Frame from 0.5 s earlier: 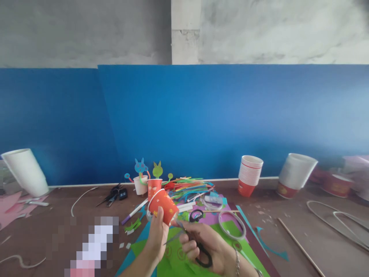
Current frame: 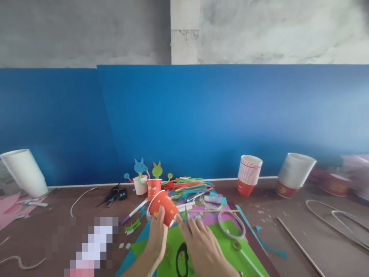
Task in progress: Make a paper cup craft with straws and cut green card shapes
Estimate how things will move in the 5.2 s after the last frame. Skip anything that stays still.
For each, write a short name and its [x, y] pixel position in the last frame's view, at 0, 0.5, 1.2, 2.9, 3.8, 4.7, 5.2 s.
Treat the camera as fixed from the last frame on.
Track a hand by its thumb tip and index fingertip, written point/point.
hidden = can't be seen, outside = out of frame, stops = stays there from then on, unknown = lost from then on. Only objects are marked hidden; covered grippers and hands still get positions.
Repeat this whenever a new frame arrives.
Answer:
red paper cup with yellow print: [162, 207] [162, 207] [174, 216] hidden hidden [159, 197] [178, 211]
large black-handled scissors: [183, 250] [190, 247] [192, 250] stops
pale pink straw: [213, 212] [213, 212] [208, 179] [207, 246] [160, 189] [201, 178] [176, 192]
right hand: [197, 242]/[176, 217] [201, 228]/[193, 227] [211, 194]/[208, 185] [186, 230]/[186, 230] [188, 219]/[188, 221] [200, 208]/[200, 213] [185, 220]/[193, 222]

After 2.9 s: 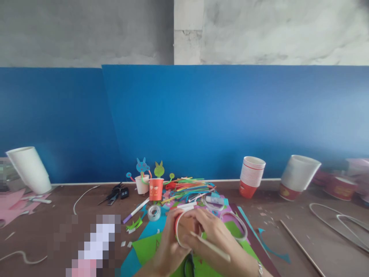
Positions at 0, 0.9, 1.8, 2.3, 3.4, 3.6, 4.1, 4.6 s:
red paper cup with yellow print: hidden hidden [161, 196] [180, 211] [182, 208] [183, 210] [182, 216] [177, 206]
pale pink straw: [210, 246] [163, 189] [204, 178] [179, 192] [194, 188] [195, 188] [204, 181] [191, 179]
right hand: [188, 230]/[188, 230] [190, 219]/[190, 221] [202, 209]/[202, 214] [187, 221]/[195, 222] [192, 208]/[195, 214] [192, 209]/[194, 214] [194, 207]/[196, 216] [202, 198]/[203, 206]

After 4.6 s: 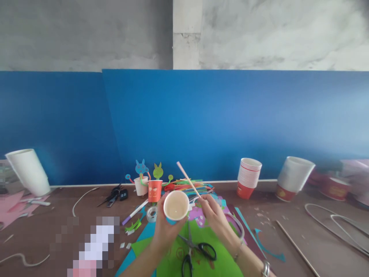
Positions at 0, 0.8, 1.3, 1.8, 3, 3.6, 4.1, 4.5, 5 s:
red paper cup with yellow print: [176, 208] [182, 217] [180, 218] [181, 222] stops
pale pink straw: [189, 181] [201, 215] [203, 219] stops
bunch of green, blue and lilac straws: hidden hidden hidden [187, 194] [185, 191] [200, 182] [195, 181] [198, 181] [205, 181]
left hand: [186, 215]/[170, 199] [188, 227]/[177, 199] [180, 224]/[175, 202] [167, 202]/[169, 196] [170, 201]/[173, 194] [173, 196]/[175, 192] [194, 199]/[194, 200] [193, 198]/[193, 197] [178, 185]/[180, 185]
right hand: [200, 199]/[201, 207] [213, 215]/[206, 215] [195, 195]/[191, 193] [202, 192]/[197, 192] [195, 192]/[191, 192] [200, 183]/[199, 187] [194, 185]/[193, 186] [195, 184]/[195, 187] [200, 182]/[203, 185]

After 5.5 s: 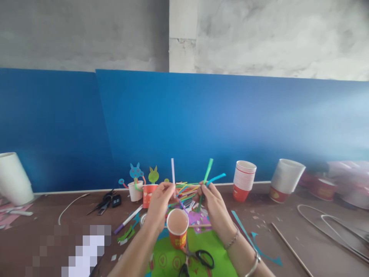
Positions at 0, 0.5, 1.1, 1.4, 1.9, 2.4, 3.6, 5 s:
bunch of green, blue and lilac straws: [206, 182] [204, 186] [210, 183] [200, 190] [197, 195] stops
white cup with blue bunny cutout: [136, 187] [136, 187] [136, 187] [136, 187] [136, 187] [136, 187] [132, 188] [125, 187]
left hand: [175, 185]/[174, 190] [190, 199]/[188, 202] [166, 182]/[167, 181] [158, 180]/[156, 177] [166, 195]/[167, 198] [170, 208]/[171, 213] [153, 191]/[139, 183] [144, 194]/[144, 195]
right hand: [201, 183]/[201, 188] [192, 188]/[195, 196] [203, 186]/[205, 195] [198, 195]/[203, 203] [198, 207]/[198, 208] [198, 204]/[199, 209] stops

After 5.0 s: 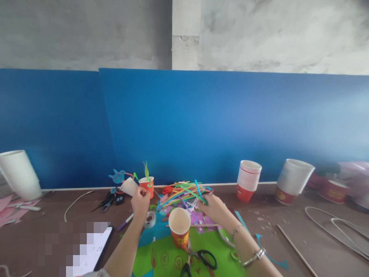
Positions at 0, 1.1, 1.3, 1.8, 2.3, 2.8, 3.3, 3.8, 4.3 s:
bunch of green, blue and lilac straws: [199, 194] [199, 194] [199, 194] [198, 194] [198, 195] [197, 195] [194, 196] [184, 180] [161, 193]
red cup with green bunny cutout: [147, 186] [152, 188] [152, 188] [147, 191] stops
pair of blue and yellow straws: [169, 202] [169, 198] [169, 192] [170, 194] [172, 194] [173, 193] [174, 194] [172, 194] hidden
left hand: [146, 192]/[146, 194] [159, 200]/[163, 200] [158, 202]/[162, 203] [162, 202]/[165, 202] [163, 202]/[168, 199] [164, 203]/[167, 198] [168, 198]/[170, 197] [166, 195]/[166, 198] [151, 201]/[144, 199]
right hand: [200, 202]/[201, 209] [200, 202]/[201, 209] [200, 202]/[201, 209] [200, 203]/[200, 209] [199, 203]/[201, 210] [199, 203]/[201, 211] [195, 203]/[195, 208] [182, 190]/[182, 194] [165, 197]/[167, 193]

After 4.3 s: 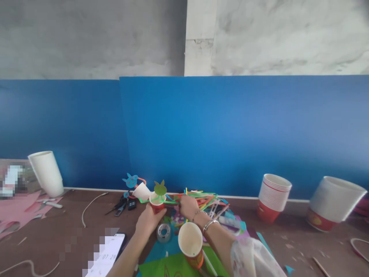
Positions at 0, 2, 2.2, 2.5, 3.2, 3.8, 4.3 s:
bunch of green, blue and lilac straws: [173, 202] hidden hidden [287, 230] [215, 210] [181, 250] [181, 250]
left hand: [163, 209]/[156, 206] [165, 200]/[155, 206] [162, 203]/[152, 205] [178, 209]/[176, 201] [198, 207]/[189, 213] [189, 196]/[187, 200] [178, 195]/[176, 190]

